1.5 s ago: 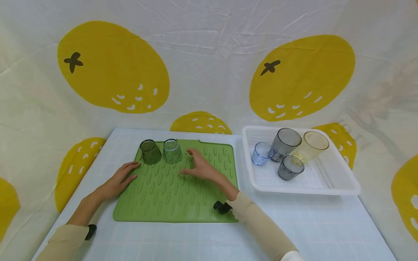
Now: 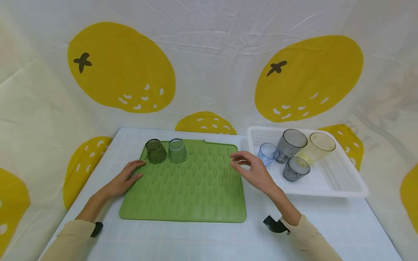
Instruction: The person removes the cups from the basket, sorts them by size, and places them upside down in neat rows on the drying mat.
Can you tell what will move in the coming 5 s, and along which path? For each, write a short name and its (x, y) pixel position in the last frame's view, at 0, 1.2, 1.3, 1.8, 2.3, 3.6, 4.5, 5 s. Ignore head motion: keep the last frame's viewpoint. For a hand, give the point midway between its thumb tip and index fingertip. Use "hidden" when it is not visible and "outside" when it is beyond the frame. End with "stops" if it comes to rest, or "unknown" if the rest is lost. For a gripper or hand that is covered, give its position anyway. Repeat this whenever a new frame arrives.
small gray cup: (296, 169) (296, 169) (296, 169) (296, 169) (295, 168) (300, 167) (293, 161) (286, 158)
left hand: (141, 170) (141, 170) (141, 170) (141, 170) (141, 170) (141, 170) (146, 167) (157, 162)
right hand: (230, 162) (286, 160) (288, 160) (295, 164) (296, 167) (297, 166) (289, 160) (282, 157)

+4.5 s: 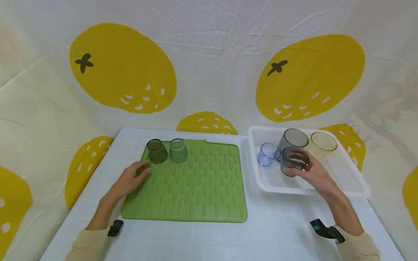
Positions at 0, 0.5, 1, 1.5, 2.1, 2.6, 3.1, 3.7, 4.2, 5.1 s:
small gray cup: (294, 161) (287, 157) (277, 153) (262, 152) (242, 153) (227, 155) (220, 157) (216, 158) (216, 157) (217, 153)
left hand: (148, 167) (158, 162) (173, 159) (188, 156) (206, 153) (217, 150) (224, 152) (220, 153) (212, 155) (212, 159)
right hand: (290, 160) (283, 157) (272, 153) (258, 152) (237, 154) (222, 157) (217, 162) (215, 165) (219, 156) (213, 150)

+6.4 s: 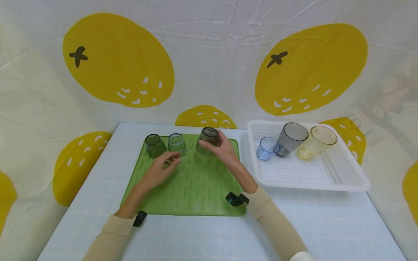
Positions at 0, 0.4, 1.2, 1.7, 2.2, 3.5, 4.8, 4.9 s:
small gray cup: (208, 141) (207, 139) (203, 140) (201, 142) (199, 145) stops
left hand: (178, 159) (168, 161) (151, 164) (144, 164) (141, 165) stops
right hand: (204, 136) (203, 134) (201, 134) (198, 137) (194, 141) (196, 146) (218, 146) (221, 145)

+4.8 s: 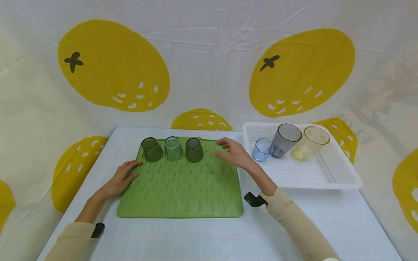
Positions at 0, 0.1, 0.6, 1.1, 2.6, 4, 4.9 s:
small blue cup: (263, 149) (263, 149) (263, 149) (263, 149) (261, 156) (263, 159) (265, 148)
right hand: (214, 148) (217, 147) (236, 138) (252, 137) (260, 156) (261, 161) (261, 147)

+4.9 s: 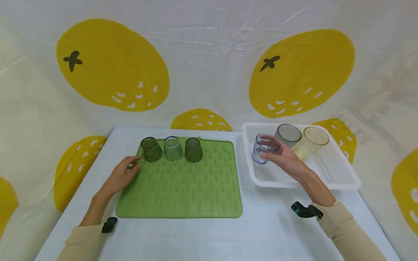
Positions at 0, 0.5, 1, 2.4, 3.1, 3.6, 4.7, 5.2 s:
small blue cup: (265, 149) (260, 144) (249, 144) (217, 150) (207, 155) (206, 157) (208, 159) (211, 157)
left hand: (138, 162) (149, 157) (160, 152) (197, 145) (210, 147) (212, 152) (202, 156) (203, 162)
right hand: (261, 147) (256, 142) (245, 143) (212, 150) (204, 156) (202, 160) (210, 155) (209, 151)

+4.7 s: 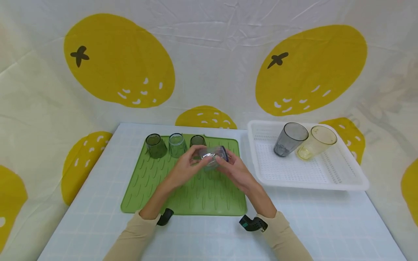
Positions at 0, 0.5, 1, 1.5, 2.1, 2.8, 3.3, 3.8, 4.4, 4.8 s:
small blue cup: (214, 157) (216, 155) (216, 154) (218, 152) (220, 146) (223, 144) (222, 145) stops
left hand: (208, 154) (208, 160) (205, 160) (197, 163) (180, 164) (162, 165) (152, 165) (146, 164) (143, 166) (143, 166)
right hand: (215, 153) (215, 149) (211, 150) (213, 146) (216, 139) (220, 136) (219, 138) (216, 141) (218, 143) (221, 145)

